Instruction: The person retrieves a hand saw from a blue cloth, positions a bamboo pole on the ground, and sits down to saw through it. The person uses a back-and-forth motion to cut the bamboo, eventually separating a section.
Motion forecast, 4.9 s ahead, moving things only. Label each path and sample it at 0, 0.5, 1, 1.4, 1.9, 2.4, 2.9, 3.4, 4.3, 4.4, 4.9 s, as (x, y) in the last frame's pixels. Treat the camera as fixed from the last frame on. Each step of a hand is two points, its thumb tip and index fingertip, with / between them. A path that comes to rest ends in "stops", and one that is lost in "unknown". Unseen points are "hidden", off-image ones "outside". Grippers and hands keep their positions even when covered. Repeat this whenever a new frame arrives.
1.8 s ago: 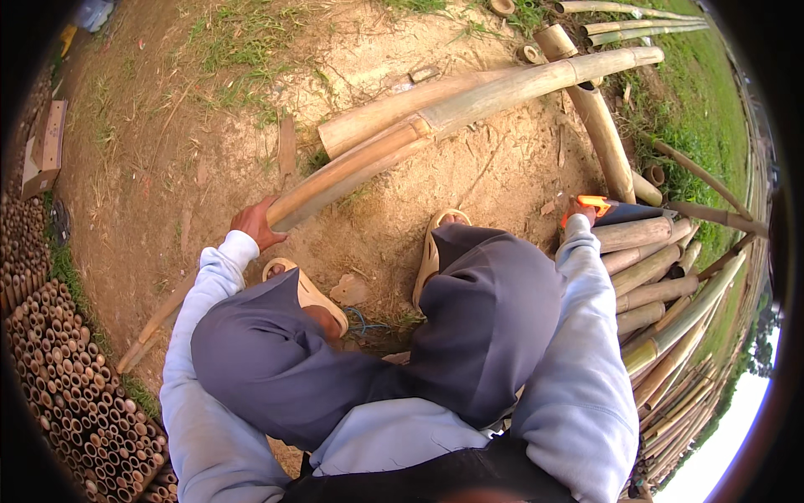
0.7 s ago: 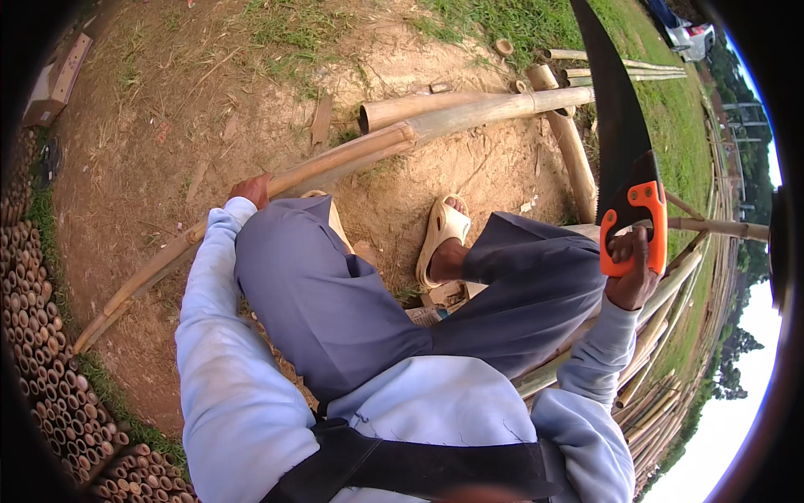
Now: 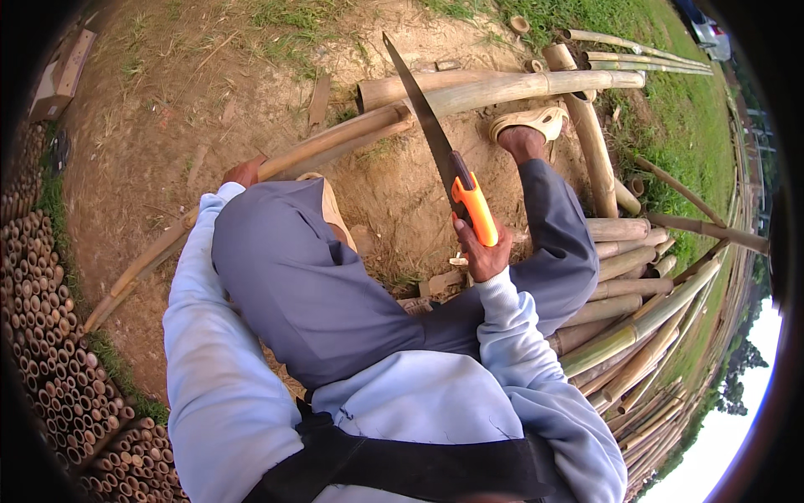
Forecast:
hand saw with orange handle: (446, 153) (434, 154) (446, 186) (446, 187) (451, 196) (446, 183) (438, 161) (429, 136) (425, 139) (420, 126) (415, 102)
long thick bamboo pole: (383, 124) (385, 125) (388, 121) (387, 124) (387, 122) (389, 121) (389, 122) (378, 124) (389, 114) (377, 103) (370, 94)
thin bamboo strip: (244, 177) (266, 162) (271, 161) (277, 159) (275, 157) (275, 157) (272, 159) (257, 136) (231, 136) stops
left hand: (265, 182)/(266, 161) (304, 179)/(284, 131) (304, 178)/(291, 149) (303, 177)/(292, 151) (302, 178)/(291, 152) (304, 179)/(292, 155) (303, 178)/(293, 152) (294, 138)/(277, 126) (322, 169)/(315, 134) (316, 157)/(310, 123) (318, 145)/(304, 104)
right hand: (454, 223)/(458, 219) (448, 225)/(453, 228) (457, 257)/(466, 264) (464, 262)/(470, 266) (464, 263)/(469, 265) (457, 244)/(467, 253) (456, 235)/(462, 239) (442, 208)/(444, 202) (439, 214)/(449, 218) (435, 205)/(445, 207) (435, 175)/(443, 182)

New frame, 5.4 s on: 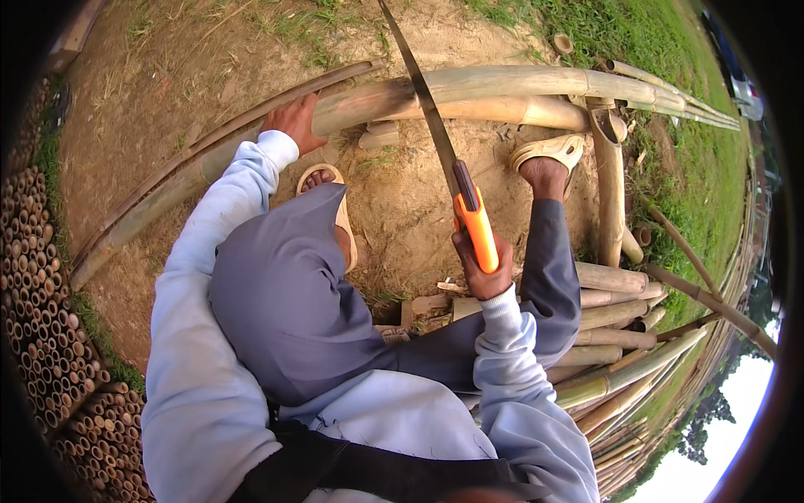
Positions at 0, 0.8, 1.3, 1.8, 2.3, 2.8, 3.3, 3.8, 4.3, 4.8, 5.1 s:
hand saw with orange handle: (443, 142) (461, 211) (465, 221) (431, 108) (431, 106) (430, 98) (427, 97) (430, 101) (429, 108) (430, 118) (440, 141)
right hand: (457, 242)/(464, 253) (468, 296)/(470, 292) (469, 303)/(471, 303) (438, 206)/(448, 194) (451, 206)/(456, 204) (449, 195)/(458, 202) (443, 197)/(452, 201) (445, 199)/(453, 204) (446, 209)/(453, 211) (443, 216)/(450, 212) (456, 241)/(461, 234)

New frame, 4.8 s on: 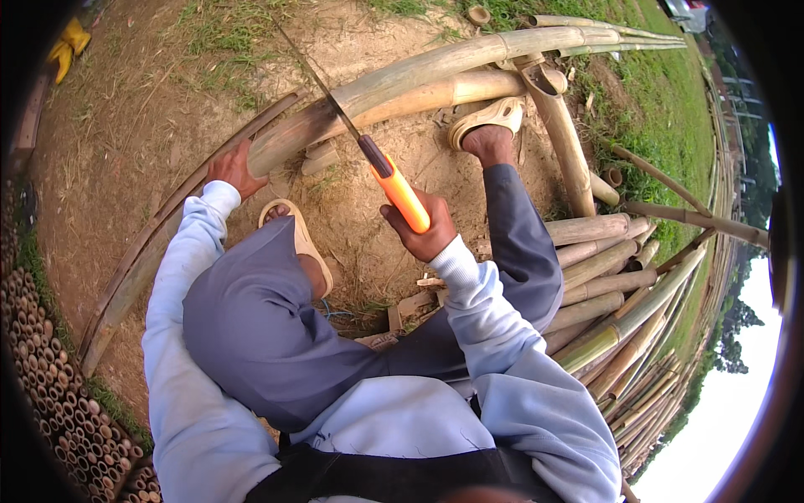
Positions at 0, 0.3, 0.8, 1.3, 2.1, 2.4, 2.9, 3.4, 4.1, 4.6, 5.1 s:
hand saw with orange handle: (353, 130) (368, 149) (360, 135) (359, 133) (415, 214) (346, 116) (347, 117) (355, 127) (417, 221) stops
right hand: (391, 219)/(398, 213) (408, 238)/(413, 231) (407, 227)/(411, 223) (404, 223)/(412, 224) (446, 291)/(446, 277) (391, 204)/(400, 206) (391, 208)/(403, 212) (397, 216)/(407, 218) (449, 297)/(448, 273) (445, 294)/(444, 272) (447, 291)/(444, 273)

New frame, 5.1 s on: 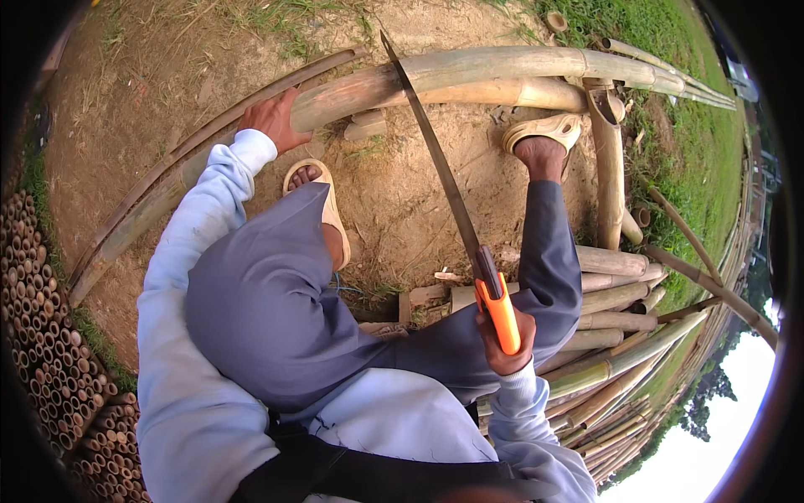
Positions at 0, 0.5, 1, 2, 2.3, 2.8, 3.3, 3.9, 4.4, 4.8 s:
hand saw with orange handle: (461, 216) (455, 201) (459, 208) (458, 210) (414, 102) (416, 101) (421, 107) (434, 147) (432, 141) (414, 97)
right hand: (476, 299)/(477, 280) (473, 287)/(476, 267) (476, 294)/(478, 283) (476, 298)/(479, 276) (436, 207)/(445, 208) (439, 206)/(450, 215) (446, 205)/(452, 204) (460, 251)/(468, 249) (455, 246)/(463, 243) (435, 201)/(446, 208)

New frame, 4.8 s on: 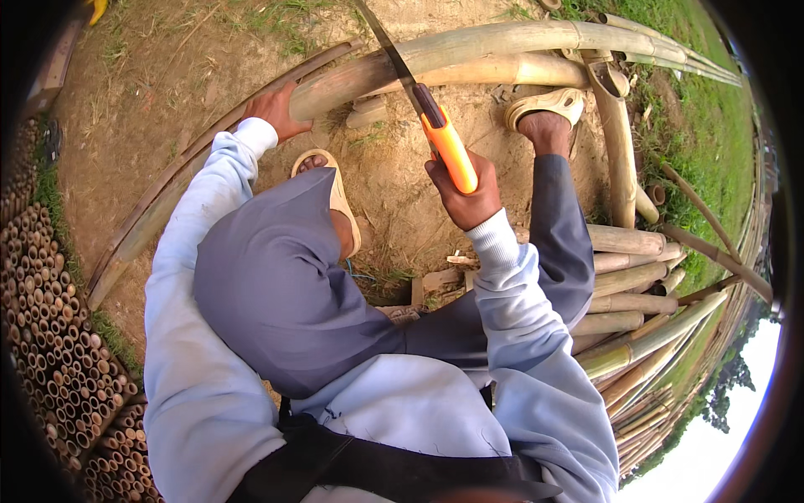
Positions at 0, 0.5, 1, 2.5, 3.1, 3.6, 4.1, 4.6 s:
hand saw with orange handle: (407, 79) (405, 74) (403, 70) (416, 98) (410, 81) (412, 93) (421, 105) (419, 101)
right hand: (437, 178)/(449, 186) (437, 176)/(449, 182) (429, 166)/(443, 176) (453, 199)/(461, 205) (440, 179)/(451, 184) (440, 188)/(451, 193) (454, 196)/(459, 193) (452, 195)/(459, 192)

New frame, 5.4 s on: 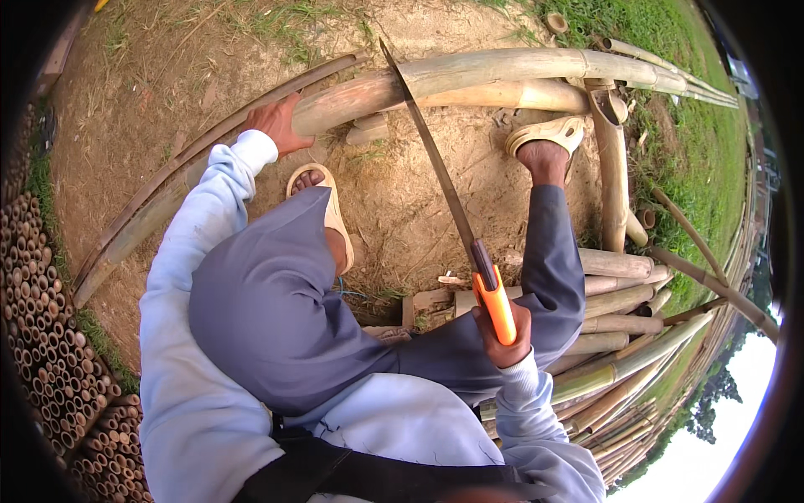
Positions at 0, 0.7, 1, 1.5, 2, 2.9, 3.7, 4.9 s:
hand saw with orange handle: (459, 214) (413, 96) (459, 213) (454, 206) (460, 210) (430, 138) (433, 153) (426, 130)
right hand: (471, 284)/(473, 266) (437, 198)/(448, 205) (476, 300)/(480, 276) (469, 301)/(472, 285) (474, 299)/(478, 275) (455, 243)/(462, 242) (455, 250)/(462, 248) (449, 234)/(460, 237)

